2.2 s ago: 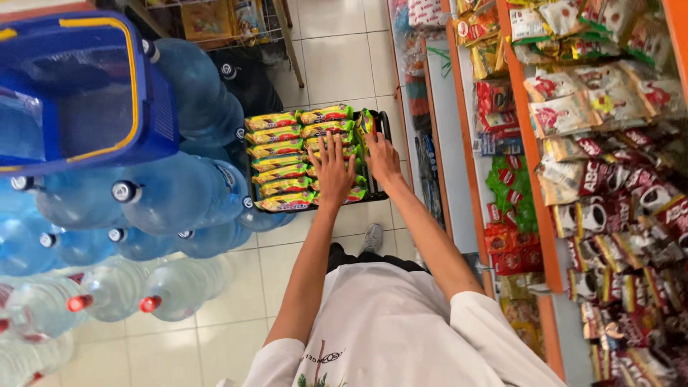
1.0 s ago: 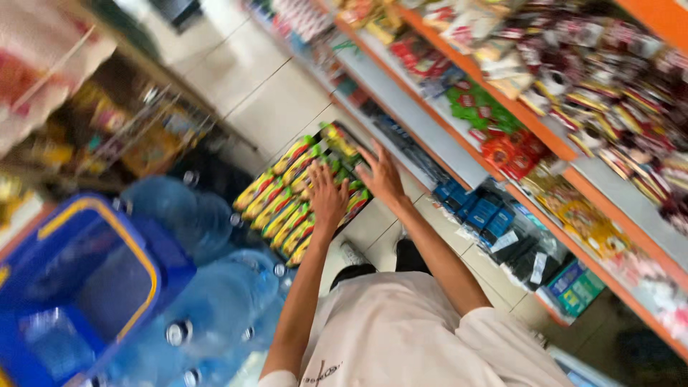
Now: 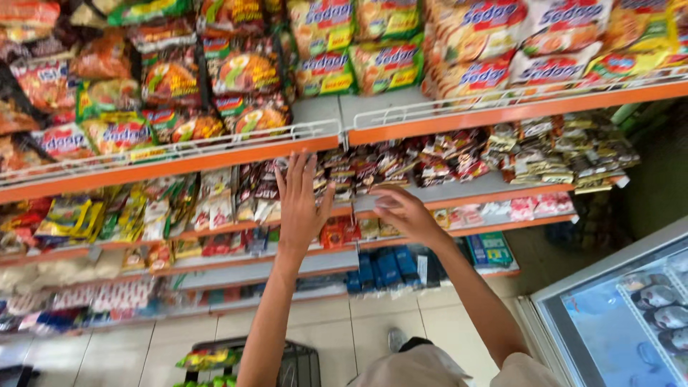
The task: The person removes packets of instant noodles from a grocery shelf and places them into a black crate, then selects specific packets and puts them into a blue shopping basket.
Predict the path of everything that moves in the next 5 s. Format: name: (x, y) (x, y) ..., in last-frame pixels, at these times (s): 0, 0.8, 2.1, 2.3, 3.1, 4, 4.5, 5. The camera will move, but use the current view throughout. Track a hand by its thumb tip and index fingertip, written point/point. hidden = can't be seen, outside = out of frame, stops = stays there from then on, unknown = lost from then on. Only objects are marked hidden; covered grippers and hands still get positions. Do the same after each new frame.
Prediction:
green-yellow Mie Sedaap noodle packet: (387, 65) (387, 65) (375, 77) (377, 74) (360, 144) (309, 231) (251, 294) outside
left hand: (334, 184)/(318, 158) (350, 151)/(327, 122) (346, 151)/(326, 123) (347, 152)/(324, 123) (351, 165)/(340, 142) (303, 254)/(290, 244) (250, 319)/(234, 311) outside
right hand: (374, 213)/(370, 193) (408, 72)/(397, 40) (381, 87)/(378, 58) (385, 82)/(384, 49) (373, 142)/(361, 112) (339, 214)/(326, 184) (276, 265)/(262, 250) (189, 359)/(179, 341)

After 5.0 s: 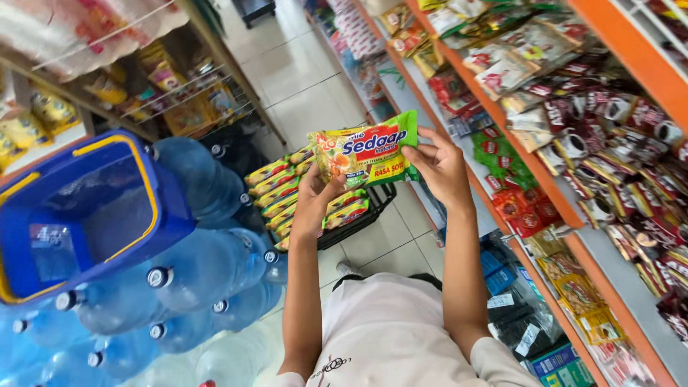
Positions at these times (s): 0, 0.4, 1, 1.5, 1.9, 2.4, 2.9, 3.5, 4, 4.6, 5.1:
green-yellow Mie Sedaap noodle packet: (365, 152) (335, 153) (331, 139) (349, 149) (344, 145) (345, 150) stops
left hand: (348, 177)/(340, 153) (317, 176)/(309, 156) (334, 164)/(315, 148) (366, 176)/(351, 163) (350, 165)/(331, 148) (353, 174)/(332, 154) (352, 175)/(333, 155) (355, 177)/(332, 157) (358, 178)/(335, 156) stops
right hand: (400, 151)/(407, 130) (362, 143)/(369, 125) (346, 121)/(353, 115) (340, 152)/(349, 137) (342, 148)/(343, 127) (340, 150)/(337, 131) (333, 151)/(335, 128) (329, 164)/(333, 139) (347, 166)/(352, 142) (419, 231)/(431, 214) (516, 262)/(525, 243)

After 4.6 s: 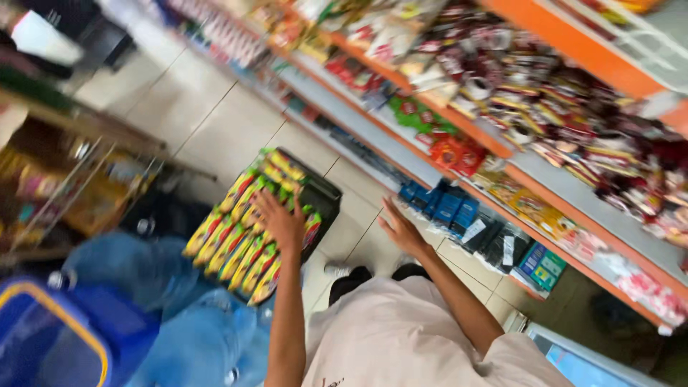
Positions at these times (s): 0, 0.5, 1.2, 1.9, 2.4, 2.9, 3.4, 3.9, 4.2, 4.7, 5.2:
left hand: (298, 198)/(265, 187) (302, 196)/(270, 185) (610, 135)/(622, 83) (674, 112)/outside (678, 101)/outside outside outside outside outside outside (687, 110)/outside
right hand: (376, 218)/(380, 197) (470, 213)/(470, 190) outside outside outside outside outside outside outside outside outside

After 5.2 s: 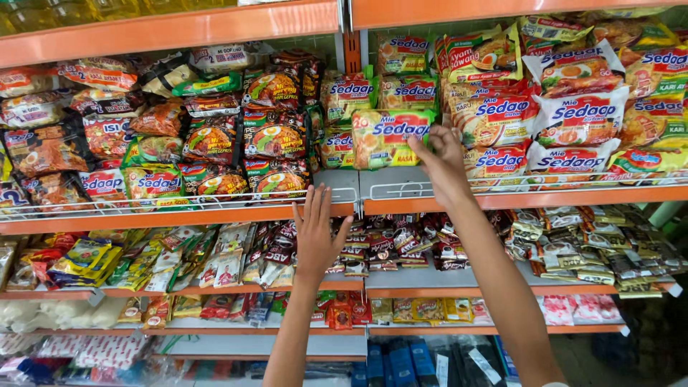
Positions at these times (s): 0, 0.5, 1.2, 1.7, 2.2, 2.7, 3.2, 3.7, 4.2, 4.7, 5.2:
green-yellow Mie Sedaap noodle packet: (392, 138) (348, 199) (278, 258) (244, 322) outside outside outside outside outside outside outside
left hand: (353, 218)/(332, 190) (308, 227)/(310, 200) (253, 280)/(245, 266) (220, 353)/(208, 341) outside outside outside outside outside outside outside
right hand: (409, 138)/(428, 133) (374, 204)/(389, 190) (309, 246)/(308, 230) (273, 298)/(269, 277) (222, 383)/(221, 353) outside outside outside outside outside outside

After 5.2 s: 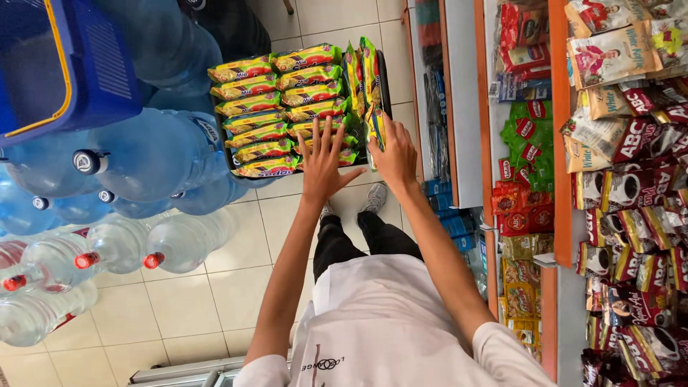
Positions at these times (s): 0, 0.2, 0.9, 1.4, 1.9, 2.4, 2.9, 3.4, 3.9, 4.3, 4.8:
left hand: (369, 166)/(345, 123) (364, 164)/(346, 125) (355, 165)/(346, 128) (353, 166)/(346, 129) (354, 167)/(345, 130) (352, 175)/(345, 132) (414, 186)/(407, 136) outside outside outside outside
right hand: (373, 139)/(383, 114) (376, 135)/(386, 112) (373, 134)/(376, 102) (346, 126)/(352, 97) (363, 138)/(374, 109) (409, 265)/(423, 256) (512, 354)/(532, 347) outside outside outside outside

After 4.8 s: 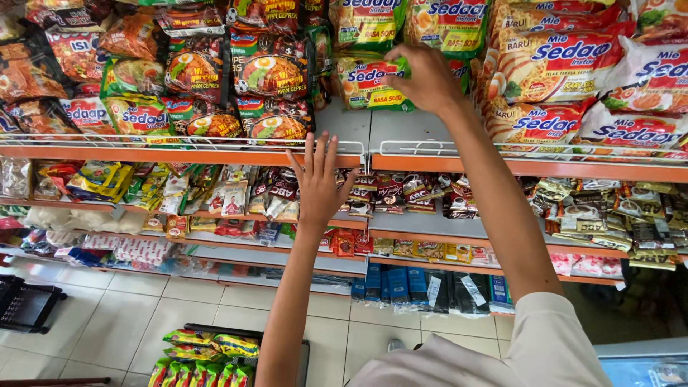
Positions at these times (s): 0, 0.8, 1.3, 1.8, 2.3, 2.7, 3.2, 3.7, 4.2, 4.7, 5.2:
green-yellow Mie Sedaap noodle packet: (373, 83) (389, 129) (369, 200) (343, 246) (283, 301) (195, 376) outside outside (211, 378) (221, 366) (226, 365)
left hand: (359, 169)/(336, 138) (347, 170)/(321, 133) (344, 217)/(338, 192) (324, 260)/(314, 244) (273, 317)/(262, 303) outside outside outside (252, 378)/outside (259, 373)/(214, 382) (252, 375)/(200, 381)
right hand: (382, 78)/(386, 61) (410, 126)/(410, 101) (393, 200)/(389, 164) (361, 236)/(360, 200) (302, 280)/(296, 249) (230, 341)/(223, 302) (186, 385)/(182, 351) (170, 381)/(163, 362) outside/(215, 364) (227, 374)/(221, 353) (230, 370)/(220, 351)

